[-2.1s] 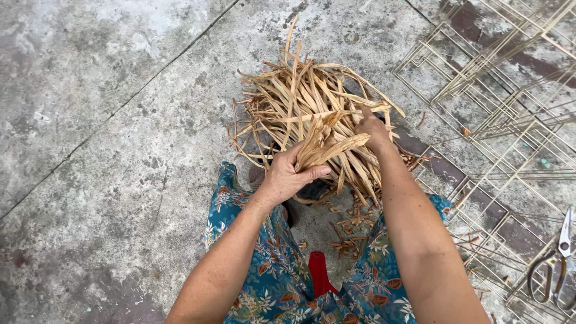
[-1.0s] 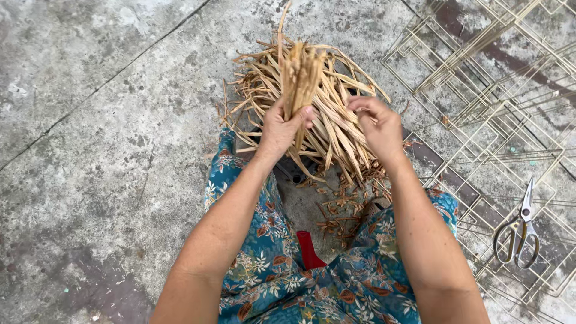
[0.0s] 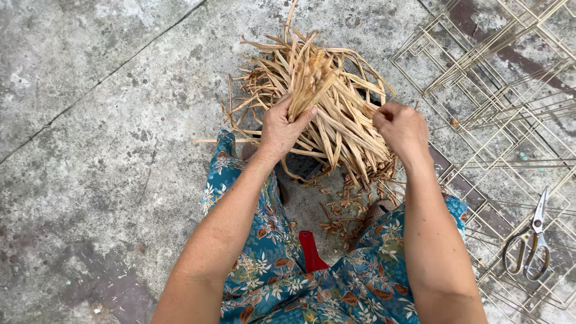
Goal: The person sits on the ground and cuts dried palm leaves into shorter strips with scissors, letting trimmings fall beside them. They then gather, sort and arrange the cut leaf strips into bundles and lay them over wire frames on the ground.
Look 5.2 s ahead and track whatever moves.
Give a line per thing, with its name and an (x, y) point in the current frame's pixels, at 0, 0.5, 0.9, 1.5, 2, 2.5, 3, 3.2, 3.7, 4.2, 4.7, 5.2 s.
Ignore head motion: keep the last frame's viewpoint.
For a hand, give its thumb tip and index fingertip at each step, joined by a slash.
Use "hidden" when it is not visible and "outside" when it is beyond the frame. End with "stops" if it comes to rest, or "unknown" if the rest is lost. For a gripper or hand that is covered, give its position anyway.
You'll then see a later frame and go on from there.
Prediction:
bundle of dried palm leaf strips: (309, 84) (336, 103) (308, 90) (321, 95) (337, 112) (321, 102) (342, 126) (341, 121) (335, 123) (306, 102) stops
left hand: (315, 111)/(311, 97) (334, 126)/(333, 103) (317, 112)/(311, 95) (325, 117)/(317, 101) (333, 135)/(322, 117) (323, 127)/(318, 109) (335, 144)/(333, 114) (334, 142)/(325, 122) (328, 140)/(325, 117) (314, 124)/(307, 112) stops
right hand: (378, 117)/(377, 118) (363, 131)/(357, 129) (352, 153)/(368, 147) (359, 147)/(363, 146) (369, 122)/(357, 130) (366, 145)/(377, 145) (354, 146)/(355, 137) (356, 146)/(361, 139) (360, 131)/(359, 113) (307, 165)/(309, 145) (343, 144)/(321, 124) (309, 159)/(299, 141)

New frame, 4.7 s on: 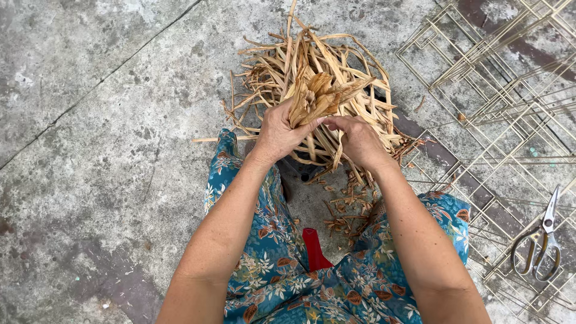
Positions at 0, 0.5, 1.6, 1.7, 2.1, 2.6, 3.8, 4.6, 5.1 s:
bundle of dried palm leaf strips: (315, 99) (313, 100) (318, 97) (320, 99) (328, 98) (320, 102) (329, 110) (304, 91) (307, 87)
left hand: (321, 121)/(313, 106) (321, 122)/(312, 109) (323, 121)/(316, 110) (327, 123)/(321, 112) (334, 125)/(326, 100) (329, 131)/(316, 131) (336, 132)/(328, 116) (315, 115)/(309, 103) (321, 115)/(313, 112)
right hand: (347, 140)/(324, 121) (312, 155)/(302, 138) (350, 109)/(346, 109) (344, 112)/(339, 116) (347, 117)/(345, 111) (377, 97)/(367, 82) (334, 127)/(332, 121) (347, 138)/(340, 135) (440, 99)/(444, 93)

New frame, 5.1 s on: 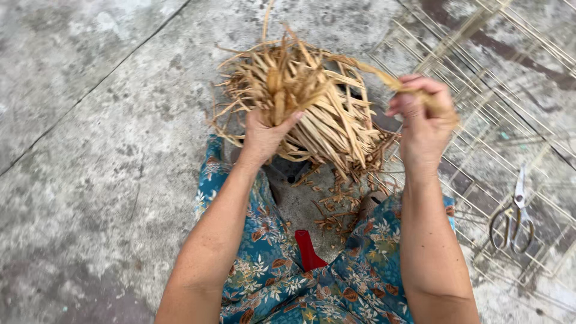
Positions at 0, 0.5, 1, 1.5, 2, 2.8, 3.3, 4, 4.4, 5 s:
bundle of dried palm leaf strips: (284, 92) (284, 90) (283, 88) (277, 88) (276, 91) (268, 89) (266, 91) (316, 110) (333, 123) (348, 143)
single long palm leaf strip: (387, 79) outside (485, 155) (472, 158) stops
metal scissors: (517, 212) (517, 212) (517, 212) (510, 202) (538, 251) (570, 272) stops
left hand: (300, 118)/(292, 116) (300, 111)/(294, 101) (298, 108)/(291, 95) (291, 108)/(284, 95) (290, 109)/(282, 96) (288, 105)/(279, 93) (286, 113)/(280, 107) (324, 130)/(317, 112) (339, 147)/(337, 126) (366, 155)/(364, 145)
right hand: (407, 93)/(410, 87) outside (456, 164)/(470, 151) (492, 191)/(514, 187) (535, 234)/(544, 232) (416, 135)/(419, 125) (355, 165)/(347, 152) (345, 122)/(347, 107) (313, 153)/(361, 80) (380, 164)/(336, 118)

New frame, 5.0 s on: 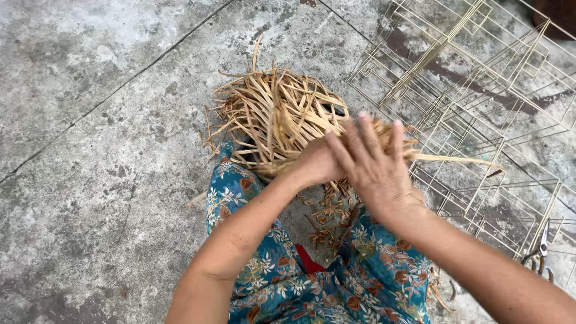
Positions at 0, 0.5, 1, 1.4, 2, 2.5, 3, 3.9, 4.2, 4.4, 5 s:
bundle of dried palm leaf strips: (337, 151) (382, 149) (510, 112) (480, 154) (468, 158) (466, 159) (457, 160) stops
left hand: (352, 167)/(350, 158) (342, 157)/(354, 142) (451, 34)/outside (399, 168)/(401, 151) (401, 176)/(407, 171) (358, 174)/(365, 164) (284, 111)/(286, 104) (274, 127)/(274, 121) (276, 143)/(276, 138) (273, 133)/(273, 129) (277, 132)/(278, 127)
right hand: (366, 170)/(326, 130) (446, 169)/(462, 154) (467, 209)/(473, 204) (442, 216)/(454, 224) (433, 209)/(474, 211) (436, 209)/(476, 208) (459, 194)/(483, 183) (316, 169)/(325, 165) (317, 149)/(321, 145) (304, 159)/(316, 133) (319, 152)/(325, 144)

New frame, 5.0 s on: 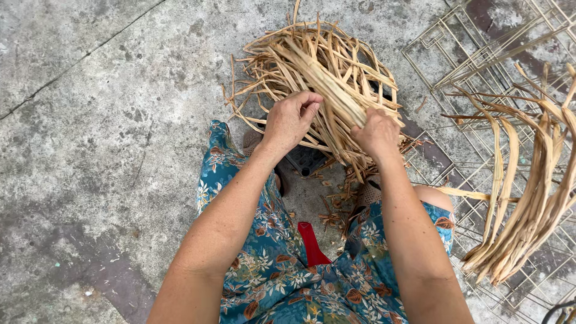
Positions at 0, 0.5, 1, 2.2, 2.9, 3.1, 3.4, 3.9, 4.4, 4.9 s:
bundle of dried palm leaf strips: (335, 93) (322, 94) (315, 87) (392, 54) (329, 90) (316, 96) (320, 94) (361, 112) (355, 114) (357, 124)
left hand: (317, 106)/(319, 100) (311, 104)/(312, 98) (304, 99)/(305, 94) (332, 109)/(319, 88) (317, 56)/(325, 61) (306, 61)/(317, 70) (334, 126)/(328, 120) (350, 140)/(350, 114) (353, 137)/(368, 126) (355, 151)/(369, 141)
right hand: (357, 133)/(366, 123) (340, 130)/(361, 97) (314, 118)/(336, 87) (382, 91)/(387, 78) (332, 140)/(369, 83) (333, 135)/(349, 109) (363, 128)/(370, 101) (369, 125)/(395, 87) (387, 120)/(390, 110) (390, 121)/(393, 117)

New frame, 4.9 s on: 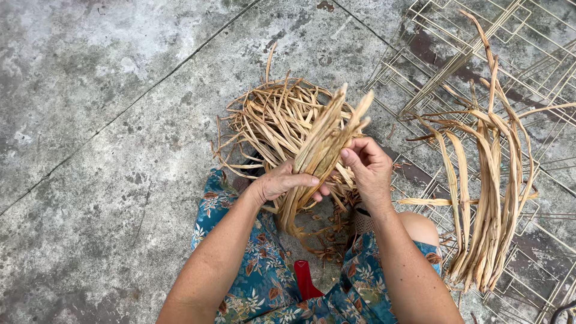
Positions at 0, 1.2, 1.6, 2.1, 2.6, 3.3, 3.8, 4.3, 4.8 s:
bundle of dried palm leaf strips: (317, 157) (322, 172) (326, 188) (322, 185) (318, 191) (310, 198) (309, 215) (438, 140) (511, 167)
left hand: (318, 180)/(331, 171) (320, 198)/(329, 188) (327, 210)/(335, 191) (329, 205)/(332, 184) (328, 207)/(334, 189) (332, 207)/(334, 192) (336, 226)/(346, 216) (308, 162)/(308, 145) (294, 146)/(294, 132)
right hand: (343, 151)/(346, 147) (374, 147)/(368, 116) (371, 151)/(354, 135) (371, 147)/(361, 124) (350, 166)/(335, 144) (328, 170)/(319, 153) (339, 205)/(336, 182) outside (505, 255)/(510, 260)

